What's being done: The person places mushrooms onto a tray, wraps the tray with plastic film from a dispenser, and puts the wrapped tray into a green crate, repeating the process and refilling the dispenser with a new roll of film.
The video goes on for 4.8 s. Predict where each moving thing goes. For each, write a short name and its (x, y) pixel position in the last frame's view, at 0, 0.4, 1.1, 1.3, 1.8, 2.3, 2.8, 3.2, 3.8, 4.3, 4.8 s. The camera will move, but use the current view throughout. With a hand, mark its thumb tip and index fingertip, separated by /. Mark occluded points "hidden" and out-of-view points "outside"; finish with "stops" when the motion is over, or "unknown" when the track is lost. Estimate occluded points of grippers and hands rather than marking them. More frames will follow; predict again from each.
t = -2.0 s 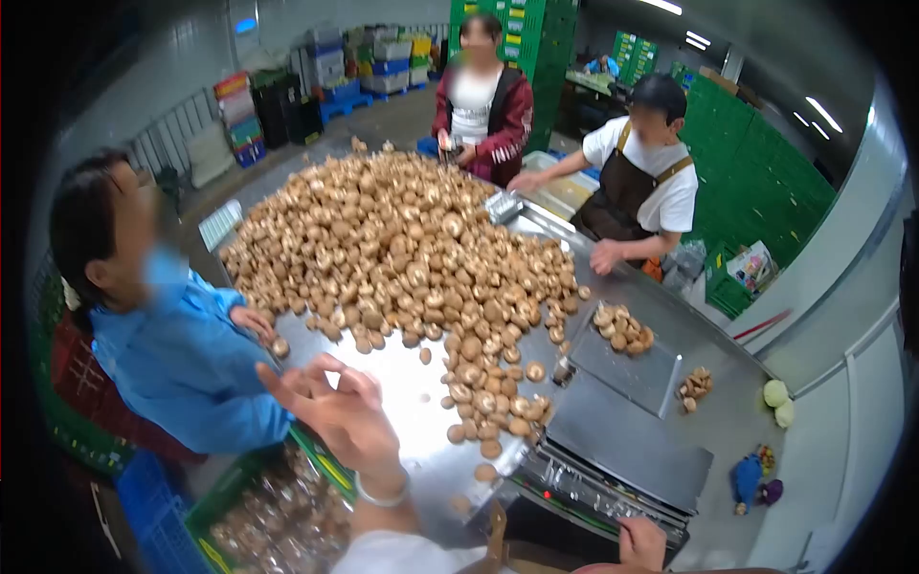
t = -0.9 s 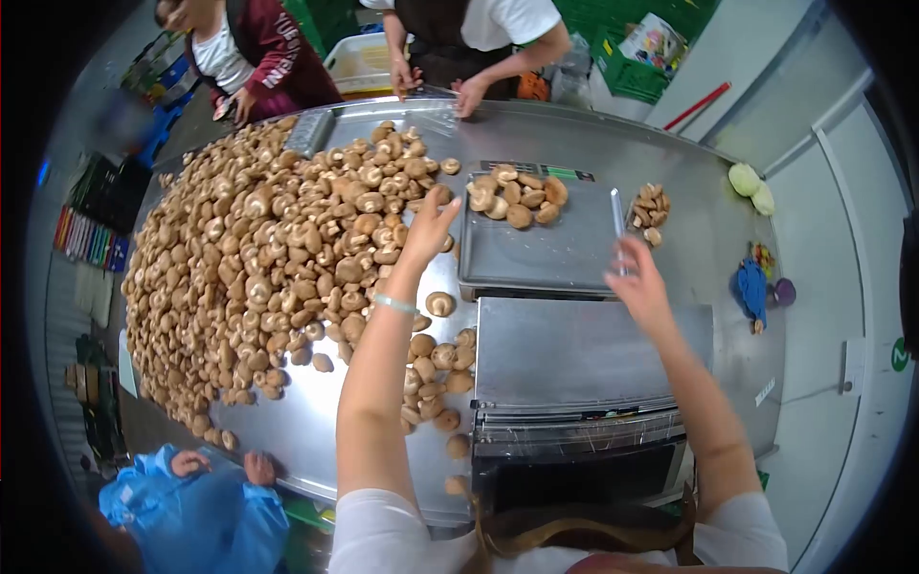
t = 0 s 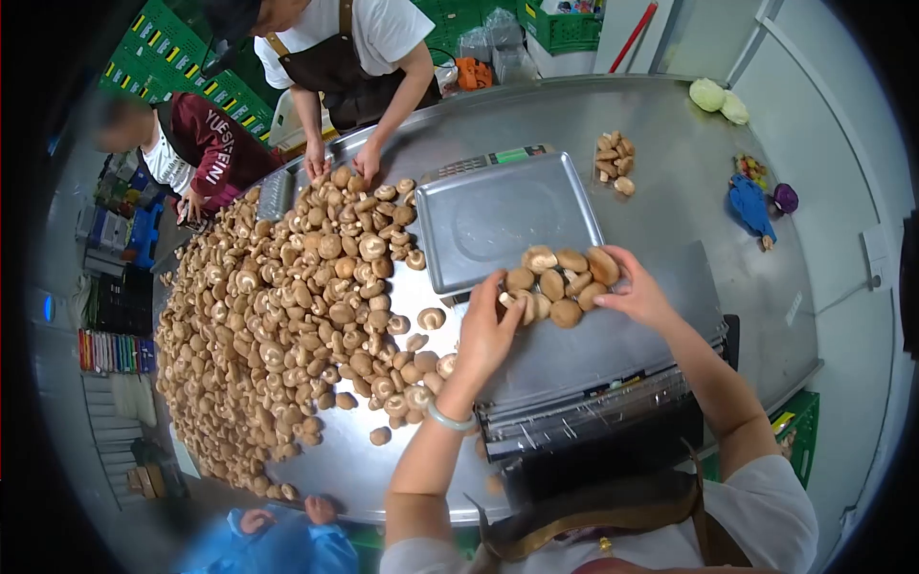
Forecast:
clear tray of mushrooms: (560, 284) (601, 332) (604, 332) (601, 336) (612, 336) (617, 318) (611, 325) (609, 326) (613, 335) (602, 336) (603, 334)
large brown mushroom: (603, 265) (648, 318) (650, 319) (660, 316) (640, 339) (654, 291) (610, 337) (603, 333) (603, 346) stops
left hand: (520, 300)/(500, 273) (555, 359)/(544, 341) (564, 339)/(562, 326) (563, 348)/(561, 339) (613, 372)/(605, 300) (602, 362)/(599, 301) (607, 366)/(601, 304) (621, 346)/(602, 305) (613, 359)/(593, 323) (579, 357)/(558, 331) (517, 488)/(515, 477)
right hand: (597, 299)/(602, 248) (646, 349)/(653, 295) (659, 334)/(652, 307) (665, 336)/(667, 304) (649, 364)/(663, 320) (660, 315)/(666, 278) (625, 365)/(623, 323) (638, 356)/(626, 300) (640, 375)/(632, 304) (638, 382)/(640, 315) (672, 451)/(669, 439)

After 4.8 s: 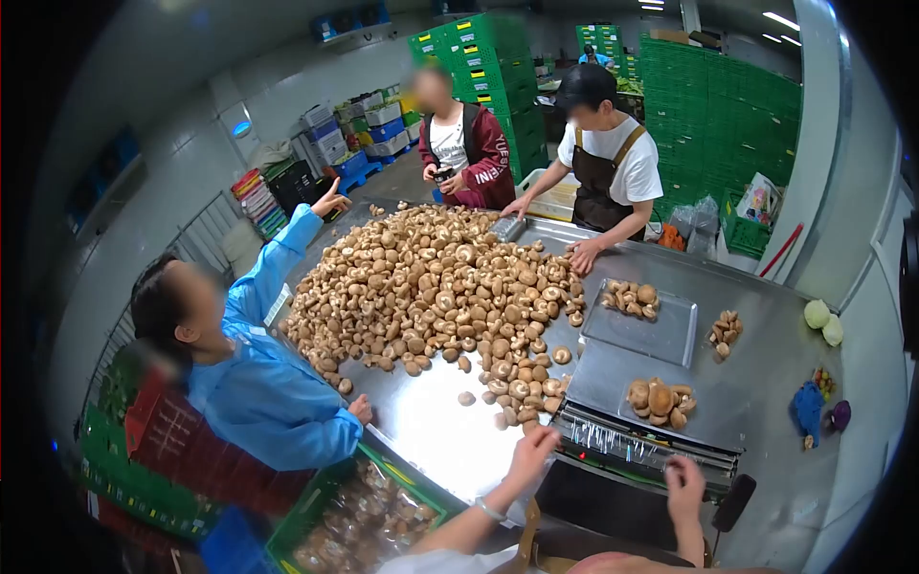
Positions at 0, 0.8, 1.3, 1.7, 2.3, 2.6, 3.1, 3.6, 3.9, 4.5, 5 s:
clear tray of mushrooms: (661, 402) (661, 402) (661, 402) (661, 402) (661, 402) (661, 402) (661, 402) (661, 402) (661, 402) (661, 402) (656, 435)
large brown mushroom: (661, 400) (661, 400) (661, 400) (661, 400) (661, 400) (661, 400) (661, 400) (661, 400) (661, 400) (661, 400) (656, 437)
clear plastic wrapping film: (625, 446) (625, 446) (625, 446) (625, 446) (625, 446) (625, 446) (625, 446) (625, 446) (646, 457) (676, 385) (649, 442)
left hand: (561, 438)/(562, 436) (594, 541)/(601, 544) (581, 541)/(591, 539) (609, 555)/(615, 548) (634, 553)/(641, 545) (636, 531)/(640, 525) (603, 397)/(597, 386) (622, 396)/(617, 387) (594, 429)/(584, 430) (647, 349)/(644, 352) (643, 399)/(638, 403)
right hand: (668, 472)/(670, 462) (545, 505)/(547, 510) (522, 515)/(524, 504) (499, 545)/(499, 532) (534, 525)/(537, 532) (544, 531)/(540, 517) (710, 438)/(722, 429) (706, 429)/(718, 412) (703, 464)/(709, 467) (731, 371)/(729, 374) (695, 415)/(696, 421)

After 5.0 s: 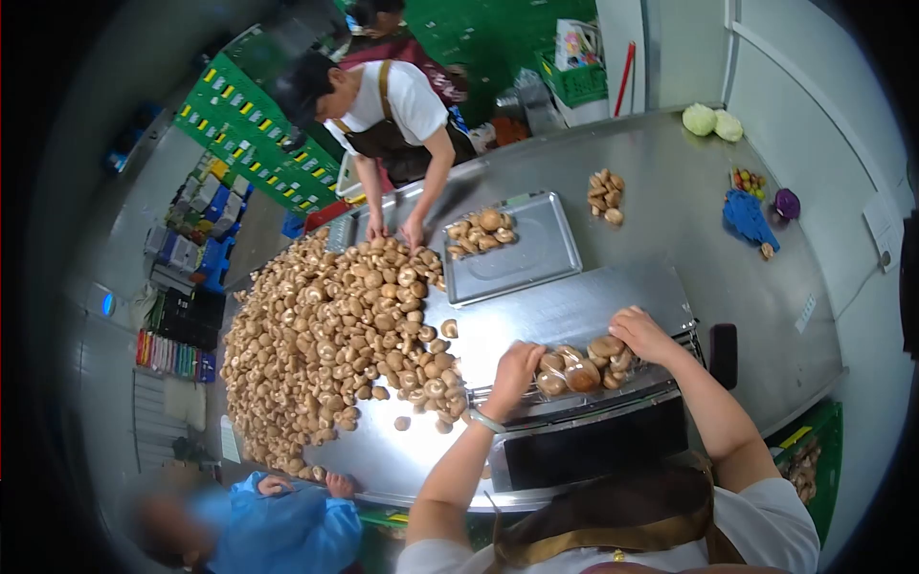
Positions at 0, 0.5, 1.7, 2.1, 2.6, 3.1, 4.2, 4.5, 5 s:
clear tray of mushrooms: (583, 369) (601, 449) (664, 496) (670, 558) (794, 519) (786, 519) hidden hidden hidden
clear tray of mushrooms: (480, 232) (480, 232) (480, 232) (480, 232) (480, 232) (480, 232) (480, 232) (480, 232) (505, 252)
large brown mushroom: (582, 376) (597, 463) (659, 512) hidden hidden hidden hidden hidden hidden
clear plastic wrapping film: (582, 376) (602, 413) (586, 387) stops
left hand: (541, 349)/(539, 352) (552, 429)/(549, 441) (660, 478)/(667, 457) (714, 571)/(729, 559) (759, 526)/(761, 522) (735, 522)/(733, 518) (430, 291)/(427, 285) (443, 236)/(444, 240) (470, 246)/(471, 245)
right hand: (611, 330)/(618, 332) (636, 410)/(639, 416) (670, 494)/(668, 491) (684, 535)/(684, 529) (816, 519)/(813, 506) (797, 515)/(796, 518) (585, 297)/(580, 287) (514, 217)/(529, 215) (527, 233)/(538, 220)

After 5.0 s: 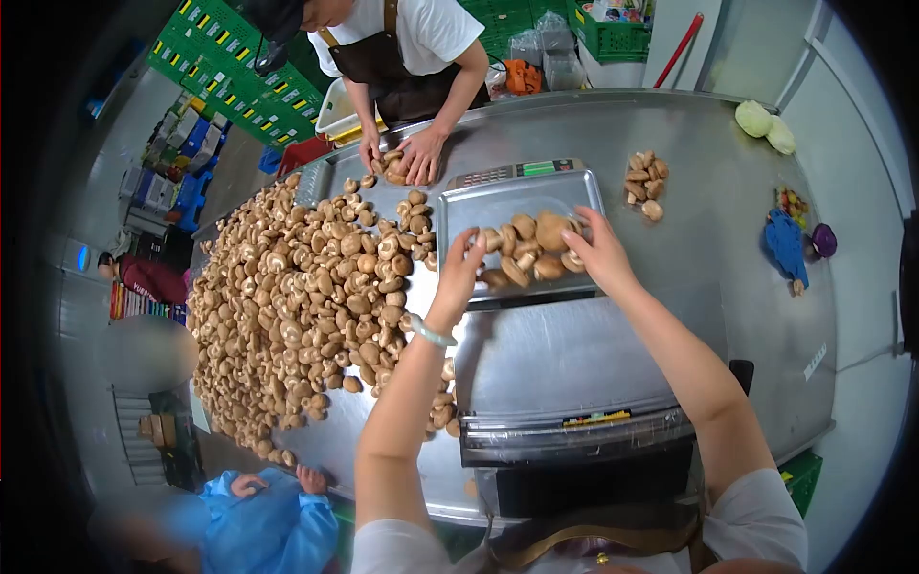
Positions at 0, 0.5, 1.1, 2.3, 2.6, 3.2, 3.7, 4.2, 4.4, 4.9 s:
clear tray of mushrooms: (527, 251) (598, 390) (594, 392) (604, 390) (596, 399) (602, 521) (601, 496) (625, 507) (627, 517) outside
clear plastic wrapping film: (577, 439) (577, 439) (577, 439) (592, 353) (589, 383) (585, 467) (591, 411) stops
left hand: (481, 239)/(480, 232) (565, 424)/(554, 362) (585, 419)/(566, 357) (512, 338)/(521, 341) (553, 366)/(554, 361) (558, 508)/(548, 505) (550, 496)/(538, 492) (588, 491)/(592, 485) (617, 498)/(624, 481) outside
right hand: (564, 234)/(577, 213) (628, 380)/(644, 344) (612, 392)/(621, 351) (696, 319)/(691, 322) (632, 351)/(635, 348) (672, 467)/(668, 476) (659, 463)/(660, 461) (684, 497)/(685, 493) (658, 506)/(642, 506) outside

